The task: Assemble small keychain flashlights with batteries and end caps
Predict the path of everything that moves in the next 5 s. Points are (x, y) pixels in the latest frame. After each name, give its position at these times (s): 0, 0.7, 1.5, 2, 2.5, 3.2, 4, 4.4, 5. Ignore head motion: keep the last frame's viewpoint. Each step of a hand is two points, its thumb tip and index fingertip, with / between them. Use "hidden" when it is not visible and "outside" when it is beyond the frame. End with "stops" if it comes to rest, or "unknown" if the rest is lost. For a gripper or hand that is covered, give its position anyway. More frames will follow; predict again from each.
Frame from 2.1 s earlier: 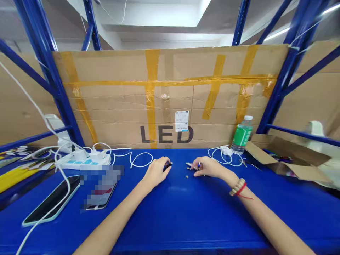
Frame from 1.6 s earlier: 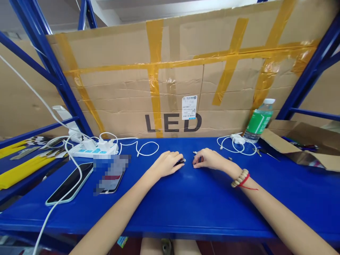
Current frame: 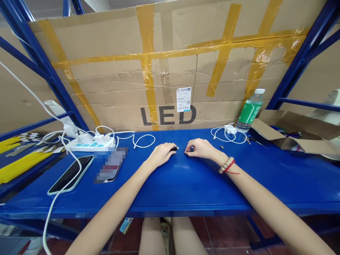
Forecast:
black keychain flashlight body: (174, 149) (175, 148) (176, 149) (174, 147) (147, 135) (142, 137) (136, 141) (177, 146) (177, 148)
small silver button battery: (185, 152) (179, 147) hidden hidden hidden hidden hidden hidden hidden
small flashlight end cap: (222, 147) (222, 147) hidden hidden hidden hidden hidden (181, 138) (178, 146)
left hand: (176, 151)/(177, 149) (177, 151)/(177, 149) (178, 152)/(177, 150) (175, 149)/(175, 147) (149, 135)/(148, 137) (90, 164)/(72, 163) (141, 142)/(140, 144) (179, 146)/(180, 150) (178, 148)/(183, 150)
right hand: (187, 152)/(187, 153) (181, 149)/(179, 149) unknown

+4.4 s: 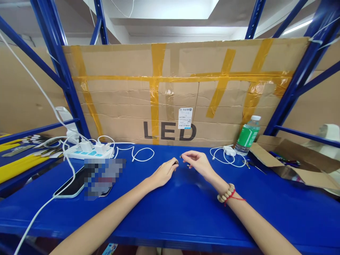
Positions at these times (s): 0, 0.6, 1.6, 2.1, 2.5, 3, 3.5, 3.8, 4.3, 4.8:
small flashlight end cap: (181, 157) (178, 164) (178, 169) (179, 166) (177, 162) (179, 169) (178, 168) (176, 166) (178, 165) (177, 163)
left hand: (177, 163)/(178, 168) (177, 165)/(182, 168) (176, 170)/(179, 169) (176, 169)/(181, 167) (176, 164)/(181, 163) (176, 169)/(180, 172) (176, 169)/(177, 171) (176, 168)/(177, 171) (175, 166)/(181, 165) (176, 164)/(180, 166)
right hand: (182, 156)/(181, 156) (177, 164)/(177, 166) (177, 172)/(181, 174) (178, 167)/(182, 172) (179, 164)/(178, 161) (180, 169)/(180, 170) (179, 168)/(181, 170) (174, 168)/(180, 177) (173, 169)/(176, 177) (178, 163)/(178, 163)

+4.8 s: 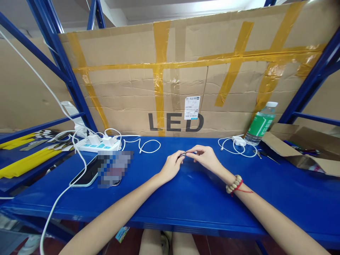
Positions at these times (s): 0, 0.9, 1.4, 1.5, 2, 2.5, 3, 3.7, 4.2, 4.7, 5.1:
black keychain flashlight body: (181, 155) (183, 161) (182, 160) (183, 159) (182, 159) (183, 156) (184, 161) (182, 160) (182, 161) (183, 160) (185, 162)
small flashlight end cap: (185, 154) (187, 161) (186, 160) (186, 159) (186, 157) (187, 155) (188, 161) (186, 160) (186, 161) (187, 159) (190, 162)
left hand: (184, 156)/(188, 157) (185, 162)/(185, 164) (184, 161)/(184, 164) (184, 161)/(184, 163) (185, 159)/(190, 158) (184, 156)/(188, 157) (186, 162)/(188, 165) (185, 161)/(185, 164) (185, 161)/(188, 161) (186, 161)/(190, 159) (189, 163)/(194, 162)
right hand: (186, 154)/(186, 154) (186, 162)/(189, 163) (184, 161)/(188, 163) (184, 159)/(189, 163) (185, 157)/(190, 161) (188, 157)/(187, 156) (188, 162)/(188, 162) (185, 161)/(190, 163) (185, 161)/(190, 165) (187, 160)/(190, 164) (187, 163)/(195, 167)

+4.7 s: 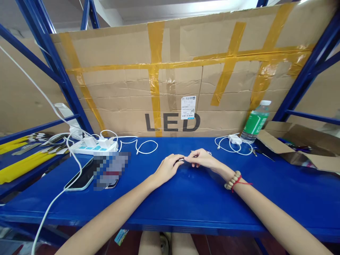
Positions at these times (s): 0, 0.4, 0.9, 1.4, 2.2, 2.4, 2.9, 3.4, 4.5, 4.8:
left hand: (183, 161)/(187, 159) (186, 163)/(190, 161) (184, 162)/(188, 162) (184, 159)/(186, 166) (185, 165)/(184, 167) (185, 164)/(184, 167) (184, 163)/(183, 166) (185, 163)/(187, 162) (182, 161)/(185, 160) (180, 158)/(184, 158)
right hand: (184, 160)/(187, 163) (184, 163)/(192, 166) (183, 161)/(191, 165) (186, 160)/(185, 158) (185, 165)/(190, 166) (185, 164)/(191, 166) (183, 164)/(190, 166) (186, 164)/(188, 164) (184, 160)/(189, 163) (185, 158)/(183, 153)

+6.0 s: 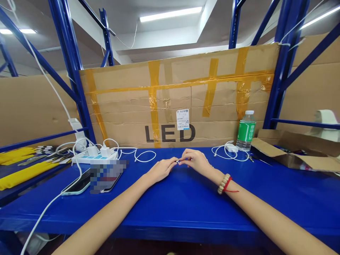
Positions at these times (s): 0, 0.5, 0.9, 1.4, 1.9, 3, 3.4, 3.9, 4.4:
black keychain flashlight body: (176, 161) (177, 167) (175, 166) (175, 161) (175, 163) (171, 163) stops
left hand: (176, 162)/(179, 165) (178, 169)/(181, 171) (176, 167)/(180, 168) (177, 162)/(180, 163) (177, 164)/(179, 165) (172, 152)/(175, 163) (173, 154)/(167, 169) (173, 154)/(169, 166) (175, 155)/(175, 165)
right hand: (178, 161)/(180, 163) (179, 169)/(180, 168) (177, 167)/(181, 168) (177, 160)/(178, 162) (177, 161)/(177, 163) (183, 175)/(179, 169) (178, 168)/(177, 168) (177, 167)/(178, 168) (177, 157)/(176, 159)

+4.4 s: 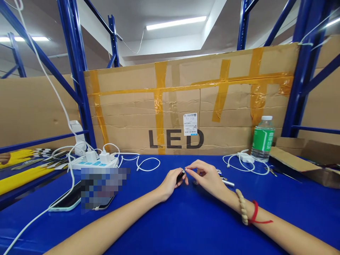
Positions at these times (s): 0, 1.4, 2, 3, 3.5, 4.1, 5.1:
left hand: (184, 167)/(184, 178) (179, 161)/(181, 173) (177, 164)/(181, 172) (177, 164)/(180, 172) (174, 163)/(178, 171) (174, 163)/(178, 170) (189, 167)/(186, 172)
right hand: (187, 169)/(185, 170) (188, 183)/(186, 181) (192, 180)/(187, 174) (192, 181)/(188, 179) (192, 182)/(186, 177) (193, 169)/(187, 166) (188, 175)/(185, 175)

